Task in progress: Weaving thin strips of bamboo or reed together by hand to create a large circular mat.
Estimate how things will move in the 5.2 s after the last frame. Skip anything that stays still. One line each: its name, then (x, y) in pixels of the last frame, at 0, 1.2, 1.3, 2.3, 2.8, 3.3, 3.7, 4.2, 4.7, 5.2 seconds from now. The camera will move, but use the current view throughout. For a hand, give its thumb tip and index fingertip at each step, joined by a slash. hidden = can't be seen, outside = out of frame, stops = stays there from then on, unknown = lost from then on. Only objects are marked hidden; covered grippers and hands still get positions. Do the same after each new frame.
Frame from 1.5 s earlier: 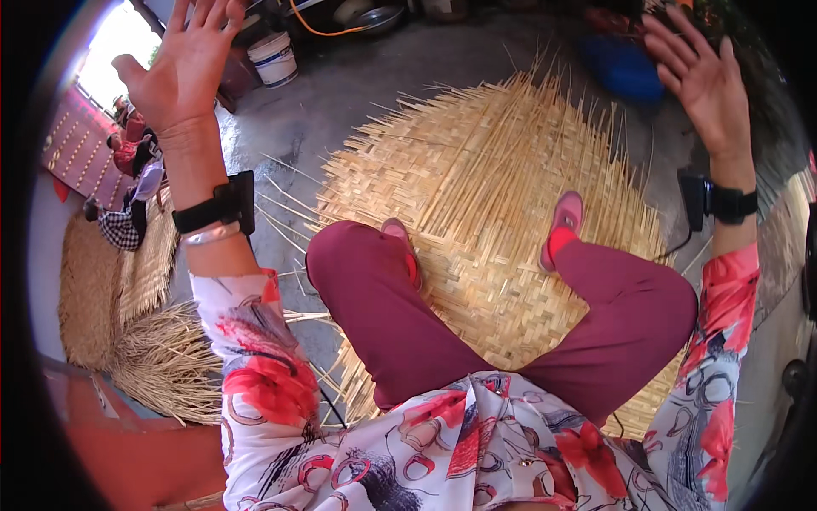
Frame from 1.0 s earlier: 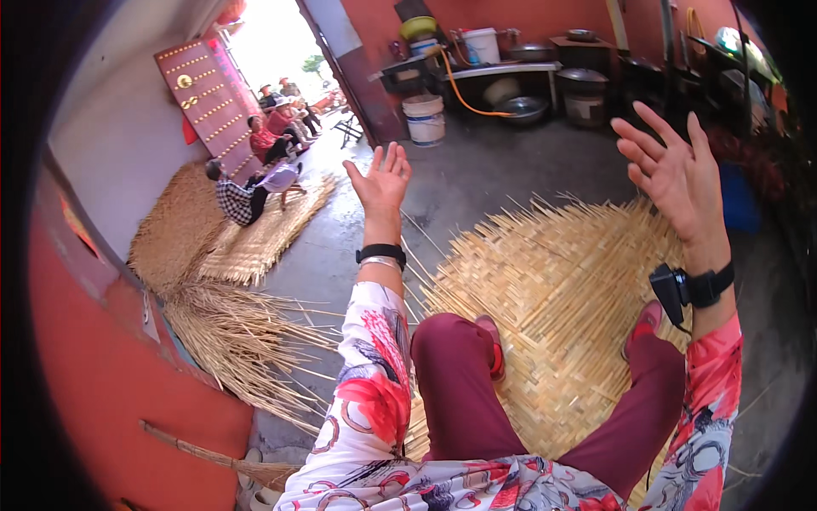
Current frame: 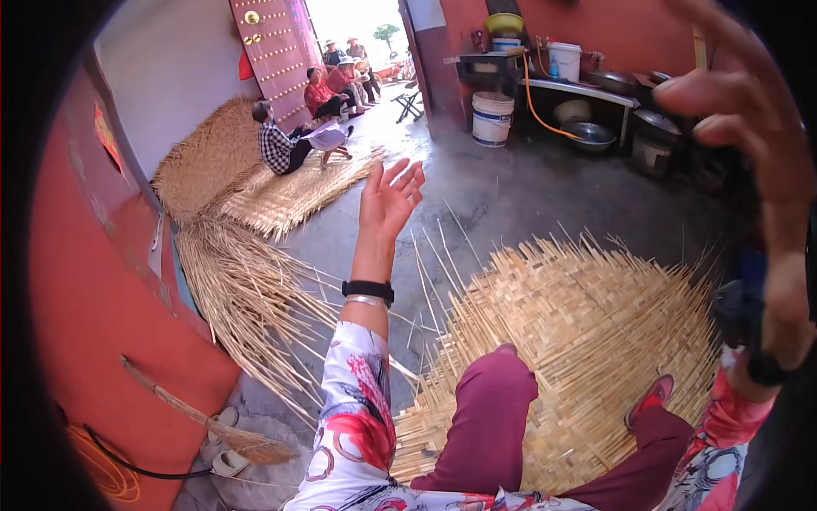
thin bamboo strip: hidden (485, 285) (484, 282) (493, 276) (487, 282) (462, 269) (494, 283) (495, 286) (482, 288) (483, 282)
left hand: (371, 172)/(402, 171) (502, 346)/(496, 354) (502, 345)/(497, 353) (514, 357)/(513, 360) (502, 355)/(500, 365) (472, 347)/(471, 352) (507, 354)/(501, 353) (515, 359)/(511, 356) (504, 397)/(501, 395) (506, 381)/(507, 373)

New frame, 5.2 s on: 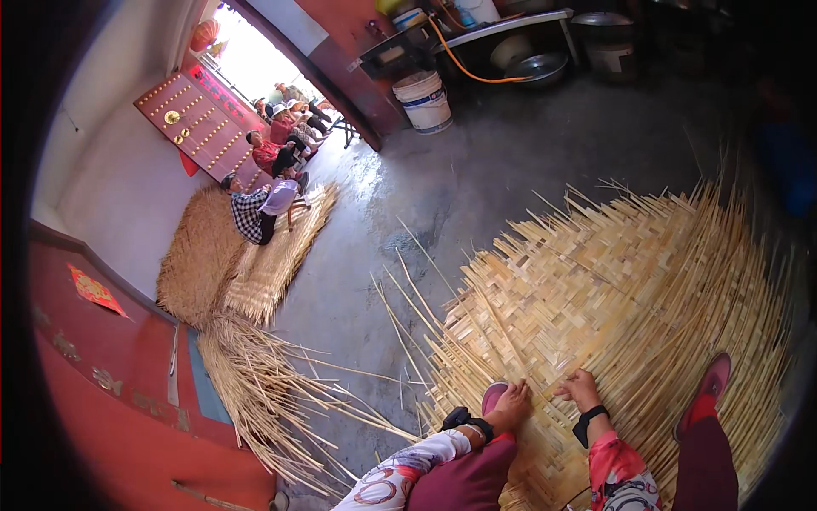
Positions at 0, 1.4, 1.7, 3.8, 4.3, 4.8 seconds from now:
thin bamboo strip: (457, 299) (469, 317) (468, 322) hidden hidden hidden
left hand: (521, 406)/(520, 394) (515, 425)/(519, 412) (518, 414)/(520, 405) unknown
right hand: (556, 381)/(558, 378) (563, 378)/(564, 383) (566, 401)/(572, 391) unknown

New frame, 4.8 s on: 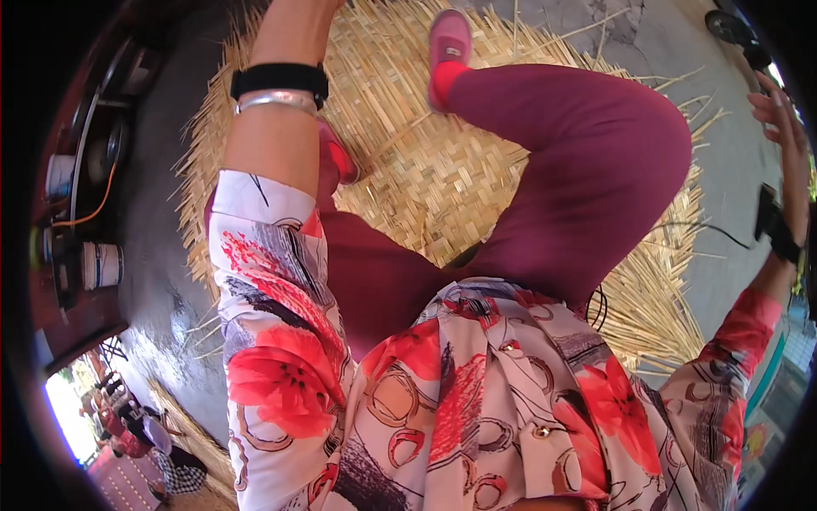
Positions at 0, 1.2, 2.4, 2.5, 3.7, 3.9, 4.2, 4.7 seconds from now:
tapered tan bamboo strip: hidden (468, 85) (492, 70) (483, 48) (299, 105) (300, 97) (301, 85) (303, 65)
left hand: outside (393, 90)/(391, 85) (416, 144)/(415, 144) (407, 141)/(407, 142) (363, 133)/(371, 141) (370, 129)/(373, 136) (389, 132)/(390, 134) (403, 128)/(396, 128)
right hand: (760, 108)/(751, 90) outside (507, 49)/(500, 48) (494, 32)/(487, 31) (402, 140)/(406, 137) (392, 139)/(400, 135) (400, 147)/(401, 149) (410, 138)/(413, 141)

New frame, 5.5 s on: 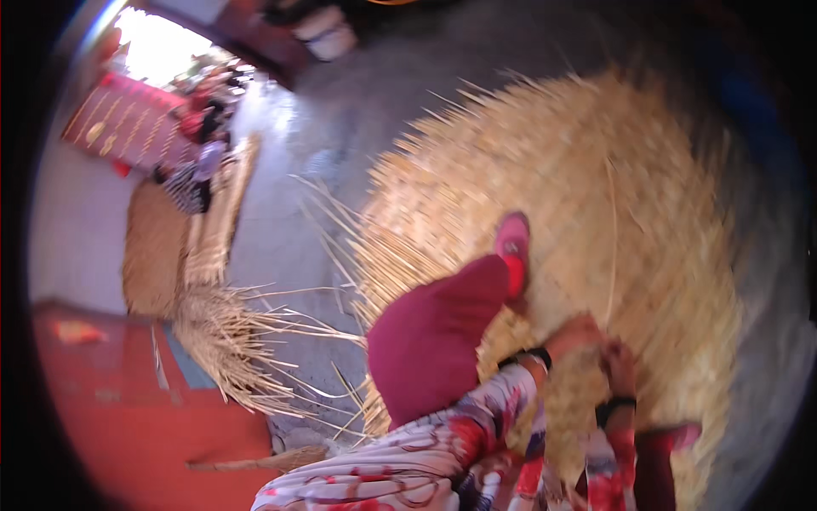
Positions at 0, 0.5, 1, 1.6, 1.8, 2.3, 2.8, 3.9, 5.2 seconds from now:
tapered tan bamboo strip: (614, 236) (604, 265) (613, 232) (618, 243) (605, 228) (610, 242) (610, 238) (612, 252) (624, 255)
long pale bamboo strip: hidden hidden hidden (720, 350) (709, 325) (697, 279) (695, 260) (703, 288) (696, 268)
left hand: (597, 331)/(591, 332) (579, 350)/(572, 339) (582, 345)/(577, 341) (589, 348)/(590, 345) (584, 338)/(585, 337) (584, 342)/(585, 347) (584, 352)/(585, 356) (576, 358)/(576, 364) (611, 336)/(606, 341)
right hand: (601, 347)/(601, 349) (588, 335)/(590, 342) (590, 335)/(592, 339) (596, 344)/(598, 340) (587, 335)/(591, 330) (591, 336)/(593, 332) (599, 335)/(595, 332) (633, 326)/(631, 332) (622, 330)/(625, 334)

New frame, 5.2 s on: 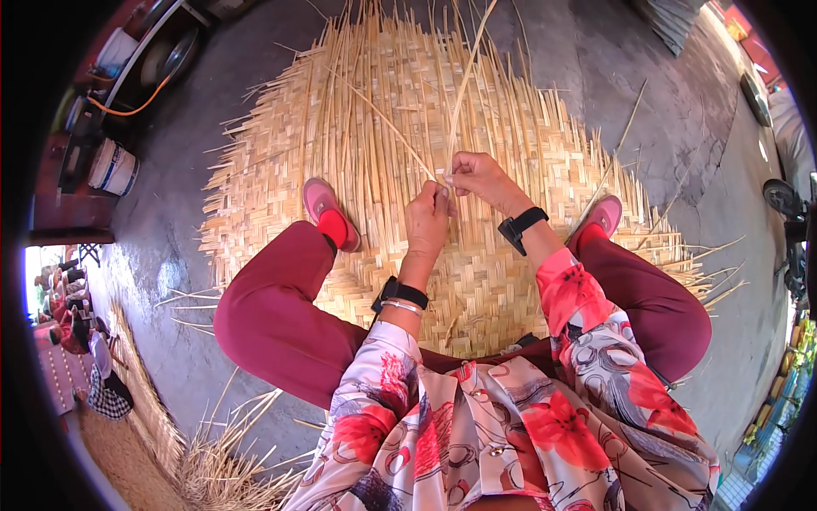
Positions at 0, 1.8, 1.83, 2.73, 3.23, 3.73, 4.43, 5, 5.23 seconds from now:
tapered tan bamboo strip: (393, 129) (396, 137) (396, 133) (394, 136) (407, 136) (408, 139) (403, 140) (358, 121) (358, 121)
long pale bamboo strip: (462, 87) (492, 111) (490, 102) (484, 111) (503, 107) (530, 79) (533, 48) outside outside
left hand: (440, 192)/(440, 199) (432, 194)/(439, 204) (433, 196)/(439, 205) (428, 195)/(430, 202) (434, 207)/(431, 216) (438, 209)/(438, 219) (443, 211)/(443, 220) (452, 118)/(450, 130) (443, 137)/(449, 153)
right hand: (443, 179)/(449, 180) (441, 194)/(442, 193) (441, 195)/(441, 193) (438, 191)/(435, 188) (465, 153)/(458, 158) (497, 114)/(495, 121) (517, 76)/(518, 88) (468, 82)/(470, 88) (472, 73)/(465, 85)

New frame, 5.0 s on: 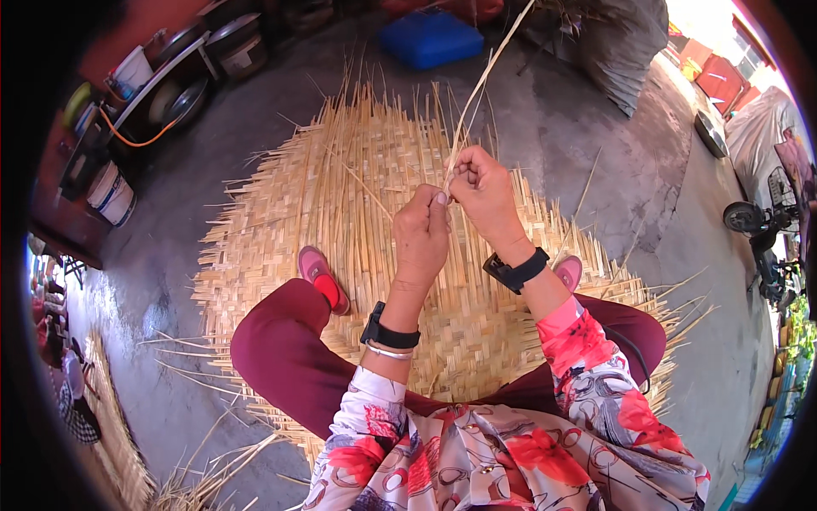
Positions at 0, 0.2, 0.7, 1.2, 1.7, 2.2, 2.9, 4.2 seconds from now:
long pale bamboo strip: (480, 84) (476, 104) (468, 86) (488, 93) (481, 79) (477, 92) (472, 104) (441, 139)
left hand: (439, 195)/(437, 204) (433, 209)/(437, 221) (423, 191)/(427, 200) (414, 198)/(417, 211) (399, 186)/(403, 197) (379, 192)/(385, 209) (380, 221)/(379, 233) (410, 220)/(401, 204)
right hand: (451, 168)/(452, 172) (455, 162)/(450, 170) (438, 159)/(434, 164) (456, 132)/(445, 144) (431, 136)/(435, 153) (415, 171)/(404, 170) (413, 168)/(411, 174) (442, 159)/(435, 164)

